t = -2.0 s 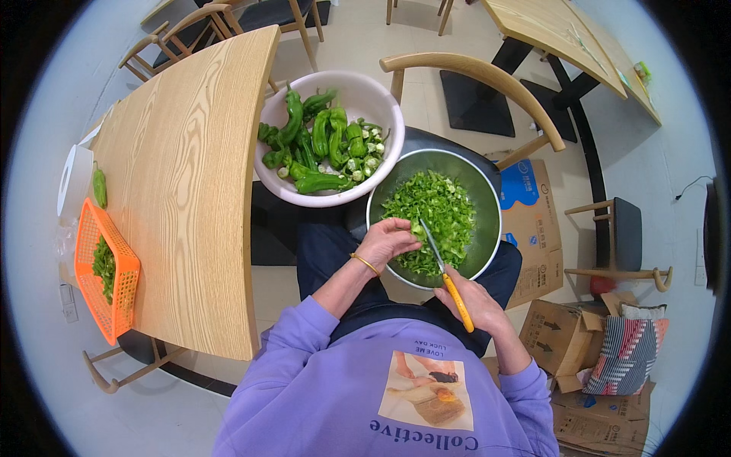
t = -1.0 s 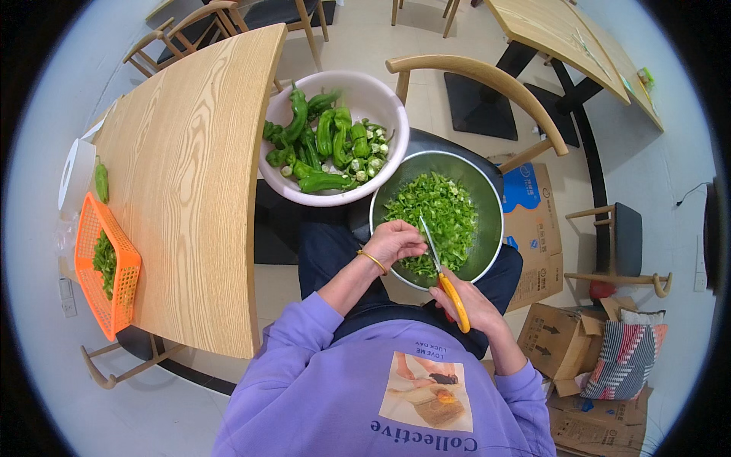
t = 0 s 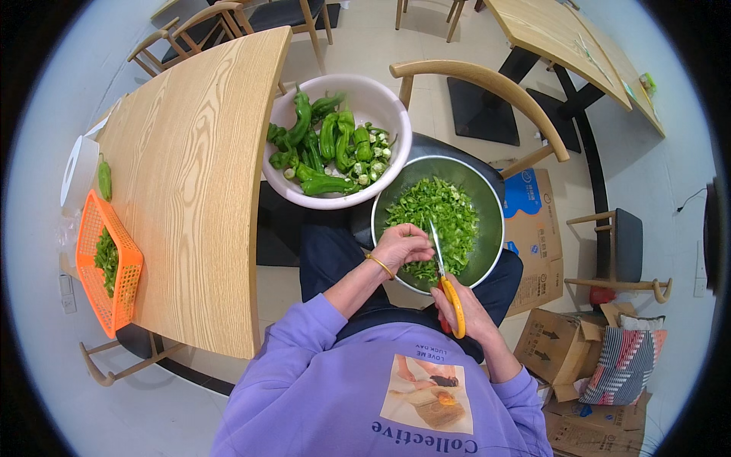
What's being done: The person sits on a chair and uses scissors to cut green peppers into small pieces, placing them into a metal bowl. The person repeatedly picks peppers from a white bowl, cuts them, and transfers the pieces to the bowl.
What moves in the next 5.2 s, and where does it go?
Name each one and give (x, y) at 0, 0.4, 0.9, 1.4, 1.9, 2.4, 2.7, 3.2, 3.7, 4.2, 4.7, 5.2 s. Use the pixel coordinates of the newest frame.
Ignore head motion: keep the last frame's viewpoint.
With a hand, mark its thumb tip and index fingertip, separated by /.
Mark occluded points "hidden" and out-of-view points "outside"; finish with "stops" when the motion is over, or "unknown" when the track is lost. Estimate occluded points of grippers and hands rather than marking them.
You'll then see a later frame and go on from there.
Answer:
scissors with yellow and red handles: (443, 280) (460, 273) (455, 275) (417, 193) (388, 165) (379, 168) (380, 168) (378, 169) (376, 168) (391, 170) (395, 177) (386, 172)
long green pepper: (328, 136) (328, 136) (328, 123) (330, 168) (340, 176) (336, 176) (334, 175) (334, 178) (330, 173) (324, 145) (334, 147) (336, 148)
left hand: (427, 240)/(424, 237) (411, 227)/(419, 212) (327, 133)/(319, 127) (325, 144)/(330, 141) (343, 149)/(345, 143) (343, 145)/(347, 141) (342, 147)/(342, 139) (340, 149)/(342, 142) (337, 142)/(338, 140) (334, 151)/(329, 138) (347, 156)/(342, 140) (334, 160)/(341, 143)
right hand: (433, 293)/(437, 283) (450, 285)/(450, 284) (446, 291)/(446, 287) (424, 218)/(424, 188) (395, 186)/(396, 155) (385, 184)/(391, 160) (388, 183)/(394, 156) (385, 187)/(388, 161) (382, 186)/(387, 167) (396, 158)/(375, 174) (398, 187)/(385, 191) (385, 187)/(393, 198)

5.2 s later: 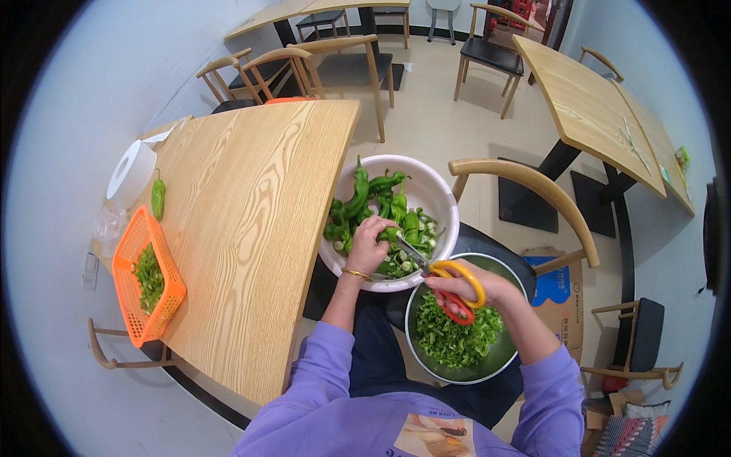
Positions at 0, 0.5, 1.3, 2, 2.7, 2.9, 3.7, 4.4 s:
scissors with yellow and red handles: (429, 268) (418, 267) (424, 263) (436, 284) (401, 268) (425, 270) (476, 351) (469, 376)
long green pepper: (387, 234) (386, 238) (367, 221) (389, 230) (380, 234) (368, 225) (449, 293) (462, 296)
left hand: (383, 242)/(392, 227) (378, 242)/(388, 227) (374, 228)/(369, 211) (394, 238)/(397, 222) (380, 239)/(375, 228) (376, 233)/(365, 222) (435, 293)/(465, 270) (461, 275)/(471, 279)
right hand: (427, 283)/(431, 292) (410, 277)/(416, 287) (419, 257)/(412, 274) (433, 294)/(430, 305) (387, 269)/(388, 278) (418, 260)/(409, 277) (468, 369)/(467, 371) (458, 394)/(458, 377)

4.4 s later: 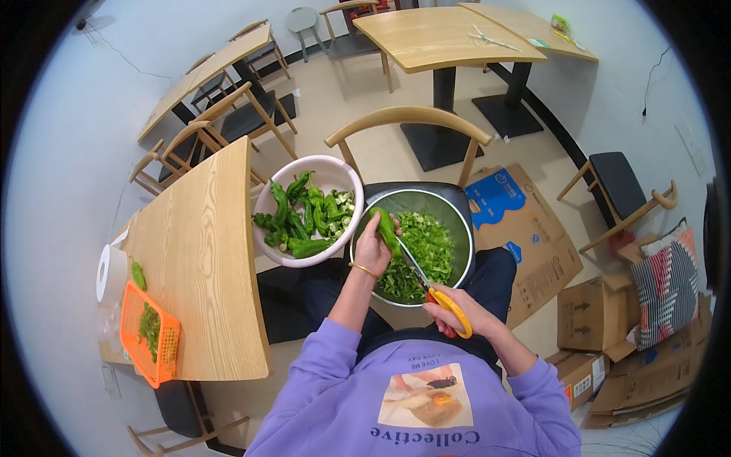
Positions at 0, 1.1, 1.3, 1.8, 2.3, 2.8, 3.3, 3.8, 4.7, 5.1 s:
scissors with yellow and red handles: (428, 288) (437, 274) (439, 273) (446, 277) (447, 279) (436, 276) (431, 274) (429, 276) (429, 271) (431, 269)
long green pepper: (387, 230) (405, 245) (407, 241) (409, 243) (381, 226) (398, 238) (401, 240) (396, 252) (385, 266) (389, 266)
left hand: (375, 213)/(387, 213) (407, 241)/(403, 229) (411, 257)/(402, 233) (400, 253)/(410, 232) (382, 221)/(379, 223) (395, 227)/(396, 229) (401, 236)/(390, 231) (388, 243)/(390, 240) (381, 256)/(394, 257) (383, 254)/(395, 256)
right hand: (426, 307)/(423, 295) (435, 286)/(426, 283) (434, 288)/(436, 295) (439, 290)/(447, 300) (446, 298)/(448, 288) (433, 291)/(436, 275) (426, 288)/(432, 278) (423, 280)/(417, 284) (425, 288)/(427, 272) (426, 283)/(430, 275)

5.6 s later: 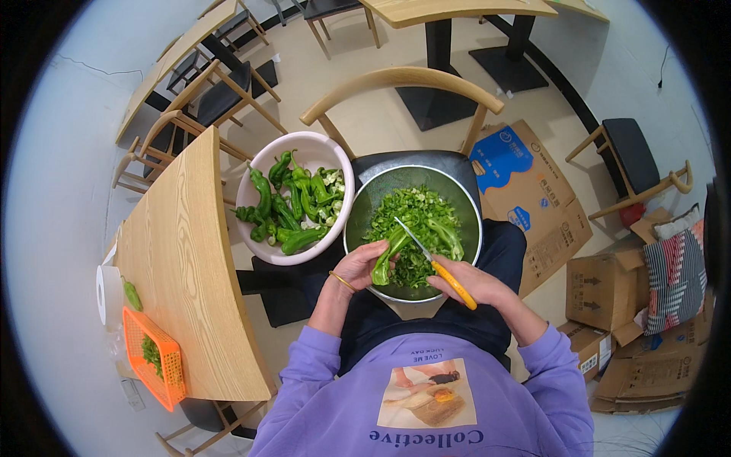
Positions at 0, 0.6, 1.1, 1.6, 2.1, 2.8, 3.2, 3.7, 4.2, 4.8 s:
long green pepper: (388, 255) (389, 258) (388, 254) (386, 253) (385, 255) (389, 256) (394, 258) (394, 250) (391, 240) (396, 242)
right hand: (428, 280)/(432, 264) (428, 283)/(431, 277) (431, 286)/(439, 288) (431, 288)/(439, 290) (431, 289)/(439, 287) (429, 286)/(432, 270) (430, 291)/(432, 273) (433, 288)/(435, 264) (434, 290)/(439, 279) (429, 290)/(435, 278)

